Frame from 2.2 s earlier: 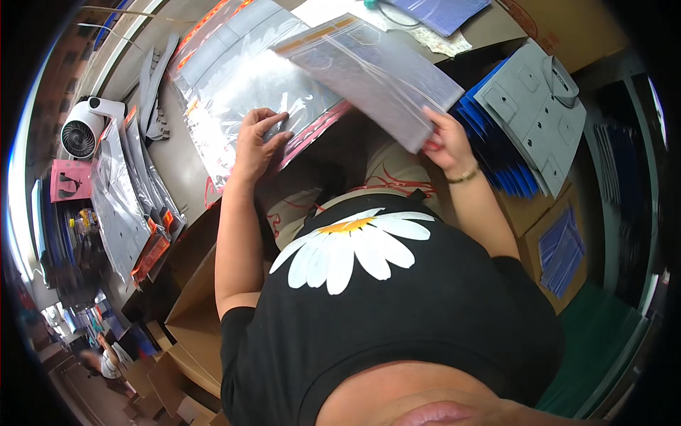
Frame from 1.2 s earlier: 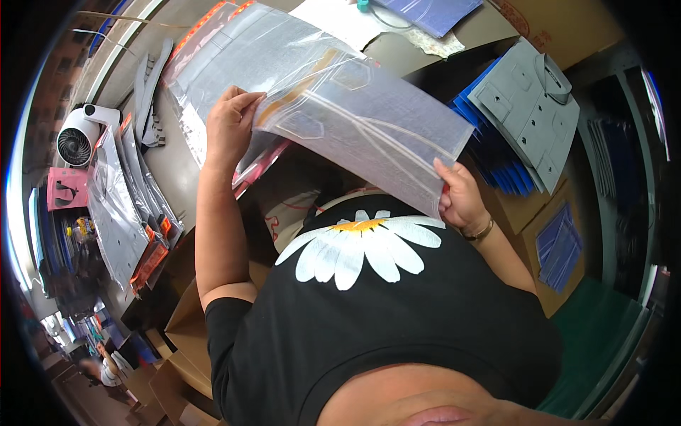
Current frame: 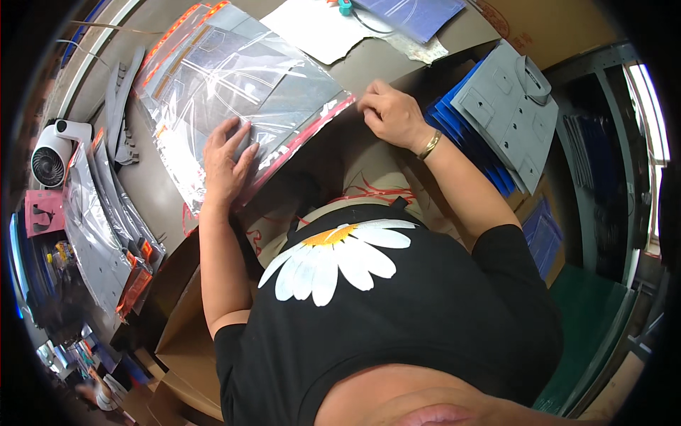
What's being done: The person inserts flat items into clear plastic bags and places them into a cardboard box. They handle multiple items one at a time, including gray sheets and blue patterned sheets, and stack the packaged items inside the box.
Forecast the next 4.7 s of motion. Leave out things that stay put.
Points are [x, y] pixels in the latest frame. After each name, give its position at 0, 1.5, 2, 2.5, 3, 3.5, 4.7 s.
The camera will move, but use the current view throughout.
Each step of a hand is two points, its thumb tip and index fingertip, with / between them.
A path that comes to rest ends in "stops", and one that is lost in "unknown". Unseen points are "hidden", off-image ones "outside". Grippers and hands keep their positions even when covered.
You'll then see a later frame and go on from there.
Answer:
gray denim-print paper trousers: [229, 85] [199, 98] [216, 78] [201, 80] [261, 144] [243, 147] [80, 261]
clear bag containing gray paper shirt: [247, 104] [230, 109] [238, 93] [229, 82] [286, 122] [269, 134] [84, 245]
thin red plastic strip: hidden hidden [369, 144] [354, 99] [433, 83] hidden [482, 90]
left hand: [255, 148]/[248, 125] [237, 191]/[235, 181] [193, 183]/[199, 177] [218, 182]/[200, 164] [151, 188]/[161, 177] [123, 192]/[137, 174] [94, 267]/[80, 317]
right hand: [366, 109]/[359, 104] [365, 156]/[362, 141] [330, 90]/[331, 105] [328, 43]/[315, 54] [382, 12]/[358, 15] [359, 5]/[338, 10] [512, 93]/[518, 81]

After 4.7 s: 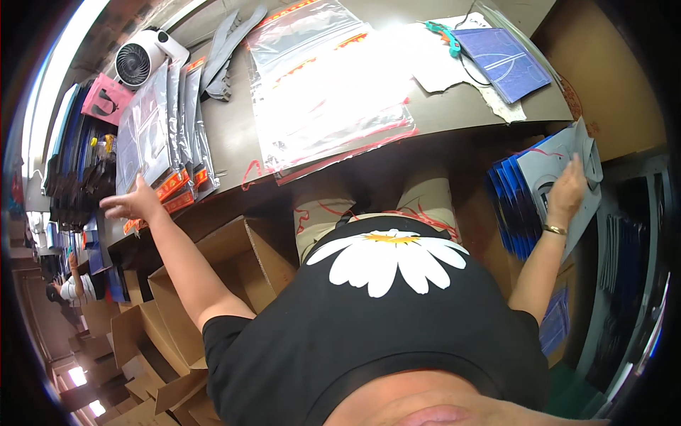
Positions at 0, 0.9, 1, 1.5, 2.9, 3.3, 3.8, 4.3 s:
gray paper shirt: [559, 179] [460, 119] [459, 111] [614, 153] [388, 182] [385, 184] [403, 152] [387, 159]
clear plastic bag with orange header: [340, 106] [340, 106] [340, 106] [338, 103] [324, 64] [322, 61] stops
thin red plastic strip: [545, 153] [481, 204] [481, 195] [508, 139] [478, 179] [474, 179] [479, 158] [466, 159]
left hand: [139, 173]/[101, 207] [404, 139]/[404, 118] [392, 124]/[395, 105] [289, 76]/[285, 76] [321, 104]/[323, 97] [317, 103]/[318, 94] [299, 114]/[300, 97] [294, 97]/[294, 88]
right hand: [569, 163]/[576, 154] [543, 123]/[534, 105] [542, 114]/[533, 96] [621, 134]/[617, 136] [394, 103]/[398, 118] [388, 107]/[391, 117] [415, 82]/[431, 94] [395, 81]/[409, 94]

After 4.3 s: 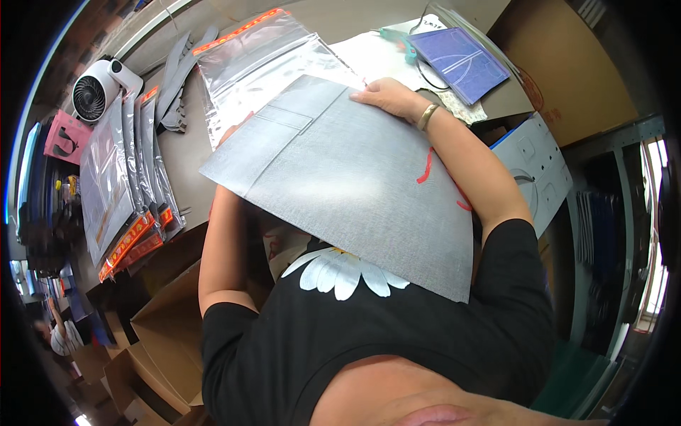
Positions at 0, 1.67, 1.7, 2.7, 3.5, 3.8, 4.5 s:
gray paper shirt: [351, 179] [350, 144] [349, 146] [334, 133] [282, 122] [305, 164] [317, 170]
clear plastic bag with orange header: [271, 77] [257, 105] [256, 107] [246, 99] [182, 72] [269, 44] [282, 74]
thin red plastic strip: [429, 165] [435, 157] [433, 157] [424, 147] hidden hidden hidden
left hand: [251, 123]/[249, 112] [227, 140]/[201, 115] [227, 140]/[200, 115] [254, 148]/[220, 134] [180, 112]/[196, 99] [211, 107]/[230, 101] [214, 130]/[226, 125]
right hand: [353, 97]/[368, 109] [296, 179]/[263, 161] [295, 180]/[262, 161] [318, 186]/[300, 163] [441, 220]/[452, 217] [390, 48]/[370, 69] [370, 68]/[360, 76]

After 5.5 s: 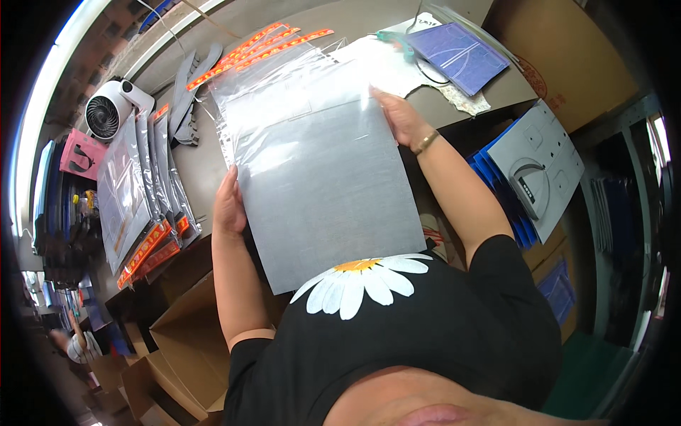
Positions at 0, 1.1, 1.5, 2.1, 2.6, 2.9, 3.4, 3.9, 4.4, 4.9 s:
gray paper shirt: [325, 179] [320, 153] [307, 107] [315, 102] stops
clear plastic bag with orange header: [293, 96] [315, 143] [303, 104] [314, 104] [314, 104] [314, 104] [295, 98] [305, 93] [313, 111] [314, 112]
blue denim-print paper trousers: [460, 58] [460, 58] [460, 58] [460, 56] [457, 74] [407, 114] [395, 126] [405, 159] [290, 89] [290, 89]
left hand: [236, 167]/[249, 162] [265, 247]/[263, 225] [258, 155]/[250, 143] [306, 166]/[304, 138] [301, 157]/[299, 134] [297, 166]/[301, 140] [294, 141]/[295, 132] [309, 122]/[306, 118] [299, 141]/[303, 126] [307, 165]/[305, 139]
right hand: [370, 90]/[358, 97] [439, 108]/[449, 105] [447, 88]/[448, 84] [447, 89]/[449, 89] [435, 93]/[441, 97] [420, 157]/[431, 142] [434, 161]/[422, 164] [457, 195]/[443, 207] [388, 136]/[382, 127] [392, 132]/[394, 128]

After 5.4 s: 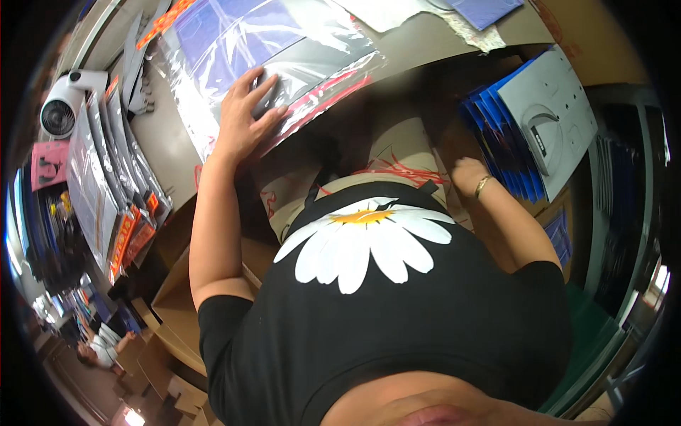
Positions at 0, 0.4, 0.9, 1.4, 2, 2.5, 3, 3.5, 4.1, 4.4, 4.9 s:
gray paper shirt: [282, 59] [282, 59] [266, 90] [272, 90] [244, 62] [174, 38] [77, 191] [89, 196] stops
clear plastic bag with orange header: [271, 59] [271, 59] [252, 93] [262, 87] [229, 60] [160, 40] [77, 183] [89, 191] stops
blue denim-print paper trousers: [236, 34] [236, 34] [232, 76] [235, 66] [204, 48] [130, 58] hidden hidden hidden hidden hidden
gray paper shirt: [548, 117] [548, 117] [548, 117] [548, 117] [548, 117] [548, 117] [548, 117] [547, 115] [575, 200] [470, 32] [607, 77]
left hand: [281, 111]/[276, 77] [255, 177]/[253, 147] [238, 182]/[236, 177] [225, 188]/[224, 183] [223, 163]/[215, 150] [216, 157]/[176, 133] [86, 231]/[91, 222] [81, 235]/[74, 261] [473, 170]/[495, 158] [380, 92]/[394, 77] [265, 83]/[258, 72]
right hand: [460, 185]/[458, 178] [402, 100]/[407, 69] [385, 87]/[375, 80] [385, 78]/[386, 76] [366, 39]/[345, 41] [204, 63]/[200, 39] [395, 77]/[411, 30] [514, 140]/[525, 135] unknown

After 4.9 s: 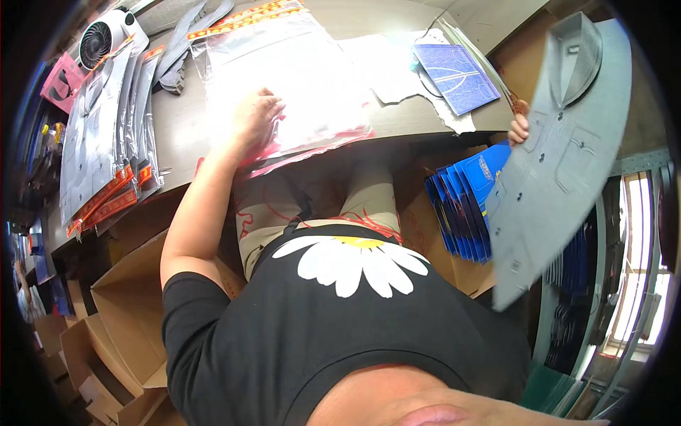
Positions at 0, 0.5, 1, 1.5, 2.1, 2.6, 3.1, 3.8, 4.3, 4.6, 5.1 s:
gray paper shirt: [559, 154] [452, 136] [335, 179] [337, 201] [335, 206] [337, 200] [331, 206] [359, 161] [351, 142] [353, 135] [362, 114]
clear plastic bag with orange header: [285, 85] [286, 80] [273, 56] [278, 61] [284, 62] [283, 58] [283, 56] [272, 57] [265, 54] [269, 56] [263, 63]
left hand: [285, 115]/[282, 104] [276, 117]/[275, 109] [280, 118]/[279, 112] [278, 106]/[272, 107] [276, 105]/[276, 101] [278, 114]/[282, 107] [280, 78]/[279, 77] [263, 115]/[271, 88] [245, 125]/[242, 125] [245, 106]/[238, 88] [231, 97]/[208, 77]
right hand: [539, 116]/[518, 102] [426, 104]/[407, 107] [372, 116]/[362, 117] [369, 130]/[361, 134] [362, 128]/[357, 131] [374, 131]/[369, 135] [359, 128]/[356, 135] [393, 95]/[393, 99] [392, 92]/[392, 96] [390, 94]/[400, 81] [298, 144]/[268, 114]

